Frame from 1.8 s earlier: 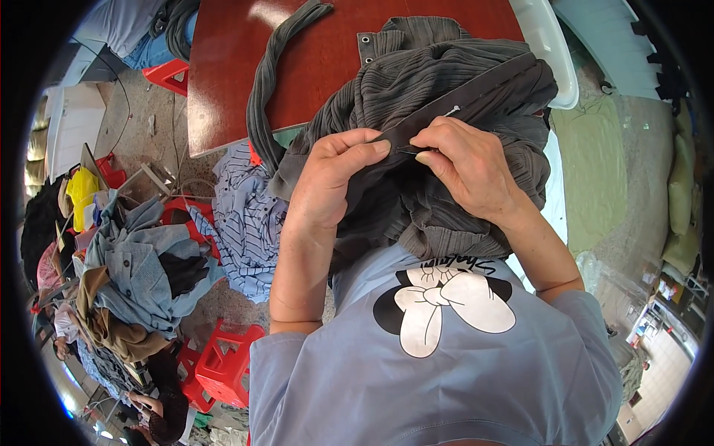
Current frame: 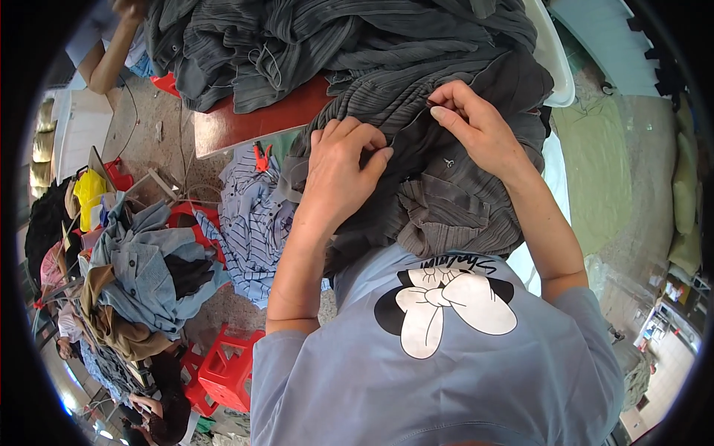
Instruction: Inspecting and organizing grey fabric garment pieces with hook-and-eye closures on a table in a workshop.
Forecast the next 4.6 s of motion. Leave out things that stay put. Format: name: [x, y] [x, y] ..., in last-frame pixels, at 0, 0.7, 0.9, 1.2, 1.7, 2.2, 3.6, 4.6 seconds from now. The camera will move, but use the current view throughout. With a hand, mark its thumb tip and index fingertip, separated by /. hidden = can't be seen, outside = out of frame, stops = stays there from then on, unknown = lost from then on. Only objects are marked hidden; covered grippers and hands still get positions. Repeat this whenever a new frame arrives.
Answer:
grey ribbed garment with hook closures: [413, 128] [431, 127] [433, 129] [427, 131] [428, 129] [428, 130] [426, 140] [375, 193]
small black thread snips: [437, 105] [449, 154] [443, 158] [467, 144] [432, 150] [434, 148] [474, 147] [371, 145]
left hand: [383, 155]/[377, 144] [390, 137]/[388, 127] [396, 143]/[388, 122] [395, 143]/[386, 122] [397, 143]/[389, 125] [397, 142]/[390, 126] [393, 148]/[406, 145] [285, 221]/[292, 211]
right hand: [432, 110]/[434, 105] [433, 163]/[444, 134] [438, 159]/[440, 140] [448, 152]/[457, 133] [432, 161]/[446, 144] [436, 157]/[451, 144] [458, 158]/[457, 126] [370, 163]/[352, 145]

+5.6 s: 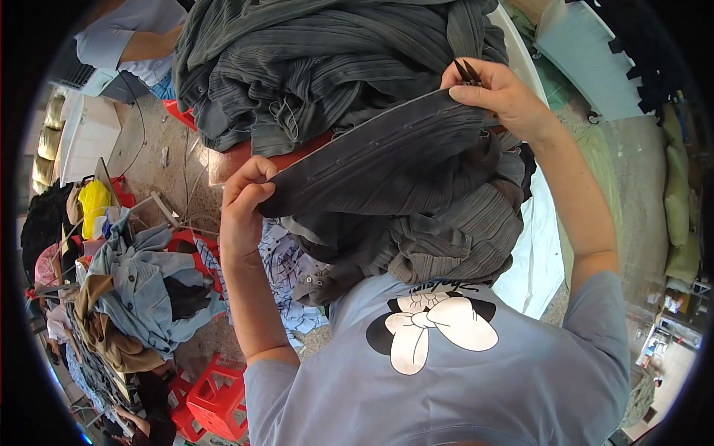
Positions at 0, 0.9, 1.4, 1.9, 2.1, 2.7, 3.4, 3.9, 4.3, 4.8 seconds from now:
grey ribbed garment with hook closures: [385, 167] [424, 177] [431, 175] [430, 179] [423, 177] [422, 181] [424, 182] [397, 163] [404, 167] [419, 167]
small black thread snips: [469, 75] [490, 114] [454, 139] [471, 145] [476, 148] [463, 136] [474, 133] [479, 202] [511, 171] [528, 173]
left hand: [267, 187]/[271, 182] [423, 138]/[421, 110] [429, 140]/[414, 110] [429, 142]/[417, 115] [422, 136]/[418, 115] [392, 169]/[405, 118] [427, 162]/[429, 155] [449, 156]/[468, 172] [463, 174]/[470, 173] [422, 152]/[450, 150]
right hand: [450, 94]/[442, 91] [472, 118]/[472, 96] [451, 148]/[464, 134] [461, 141]/[468, 131] [459, 147]/[459, 128] [467, 123]/[452, 121] [456, 155]/[446, 131] [479, 183]/[478, 177] [489, 174]/[489, 159] [510, 183]/[508, 172]

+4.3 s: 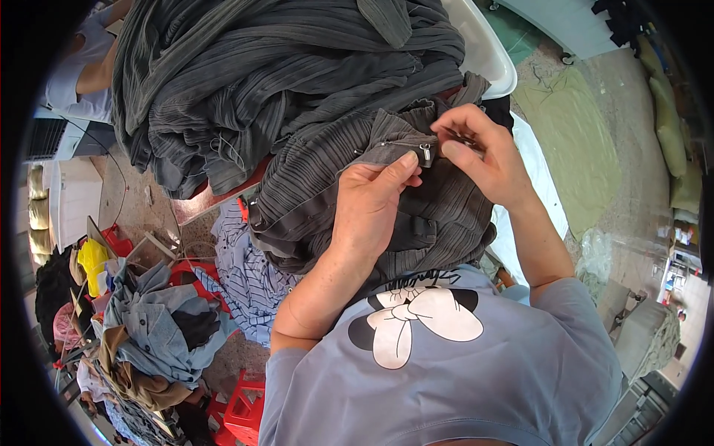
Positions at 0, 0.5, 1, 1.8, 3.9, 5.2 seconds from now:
grey ribbed garment with hook closures: [340, 167] [360, 162] [375, 173] [311, 214] [165, 314] [234, 283]
small black thread snips: [466, 142] [488, 138] [527, 132] [501, 102] outside [413, 161]
left hand: [407, 158]/[417, 155] [357, 146]/[391, 134] [295, 169]/[313, 144] [316, 233]/[302, 229] [89, 390]/[88, 385] [262, 259]/[257, 250]
right hand: [441, 150]/[438, 133] [469, 154]/[465, 142] [511, 139]/[508, 130] [481, 103]/[477, 95] outside [406, 175]/[394, 161]

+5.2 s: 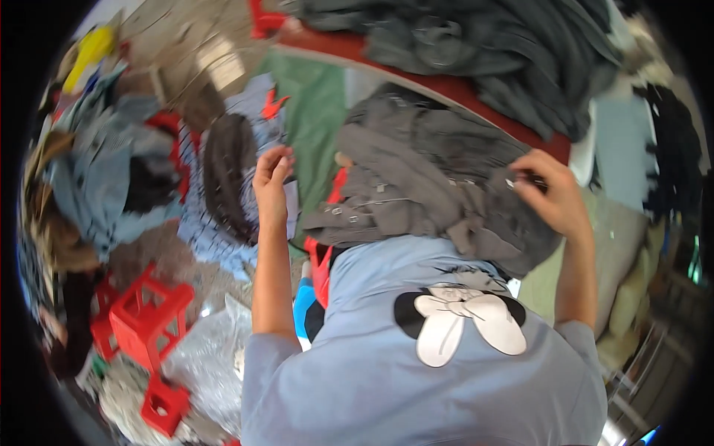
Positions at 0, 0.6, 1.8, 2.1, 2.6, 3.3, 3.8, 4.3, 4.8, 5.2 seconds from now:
grey ribbed garment with hook closures: [441, 178] [498, 202] [443, 190] [445, 190] [458, 207] [478, 196] [472, 183] [461, 174] stops
small black thread snips: [533, 181] [563, 215] [505, 148] [464, 132] [534, 161] [595, 195] [452, 180] [423, 178] [432, 181] [452, 167]
left hand: [285, 160]/[285, 148] [464, 202]/[469, 174] [386, 127]/[359, 93] [372, 137]/[362, 118] unknown
right hand: [519, 185]/[518, 169] [547, 211]/[548, 205] [486, 147]/[486, 145] [450, 143]/[452, 122] [483, 214]/[448, 188] [594, 206]/[598, 189] [450, 190]/[454, 170] [432, 186]/[436, 168] [424, 191]/[424, 165] [426, 171]/[426, 162]

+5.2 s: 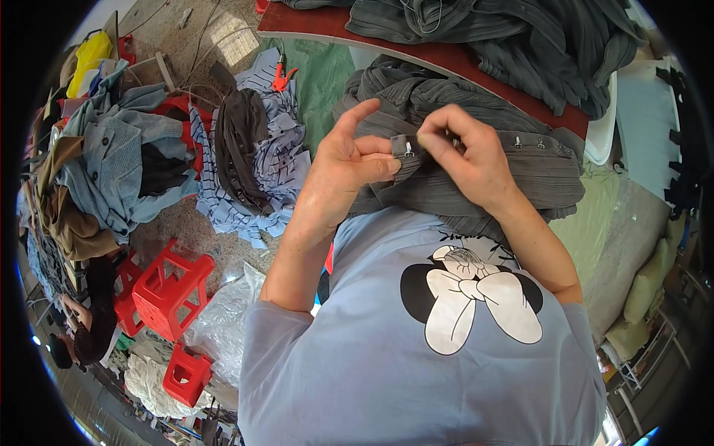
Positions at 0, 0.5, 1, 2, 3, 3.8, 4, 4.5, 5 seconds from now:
small black thread snips: [451, 138] [465, 142] [450, 140] [421, 137] [419, 168] [423, 165] [424, 164] [415, 148] [408, 166]
left hand: [394, 164]/[374, 110] [357, 153]/[361, 110] [368, 134]/[379, 116] [399, 123]/[399, 127] [361, 125]/[359, 115] [369, 138]/[365, 137] [377, 138]/[372, 136] [379, 142]/[378, 134] [394, 147]/[394, 142]
right hand: [423, 142]/[423, 133] [454, 146]/[455, 135] [453, 187]/[443, 168] [427, 148]/[442, 145] [428, 183]/[432, 168] [429, 185]/[431, 168] [430, 178]/[433, 162] [419, 159]/[432, 150] [419, 174]/[426, 171]

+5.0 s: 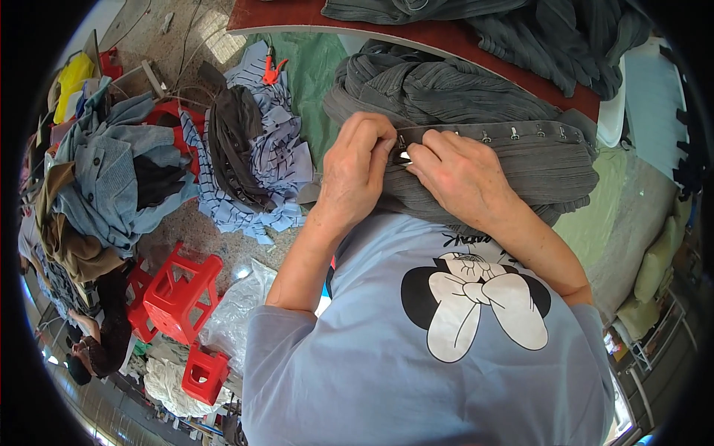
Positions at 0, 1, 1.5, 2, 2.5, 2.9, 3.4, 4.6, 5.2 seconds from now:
grey ribbed garment with hook closures: [460, 136] [459, 141] [460, 140] [453, 135] [449, 132] [453, 133] [463, 143] [468, 151] [470, 153]
small black thread snips: [406, 158] [410, 161] [405, 157] [394, 147] [373, 143] hidden hidden [470, 139] [460, 143]
left hand: [390, 139]/[390, 134] [379, 159]/[381, 156] [382, 156]/[382, 155] [351, 138]/[353, 136] [350, 137]/[350, 139] [354, 138]/[350, 140] [397, 143]/[398, 123] [431, 142]/[431, 134] [427, 130]/[425, 128]
right hand: [419, 166]/[426, 164] [418, 172]/[433, 165] [416, 168]/[421, 155] [402, 162]/[416, 154] [389, 150]/[405, 149] [387, 156]/[393, 143] [483, 129]/[476, 122] [471, 149]/[480, 141] [464, 154]/[472, 143]

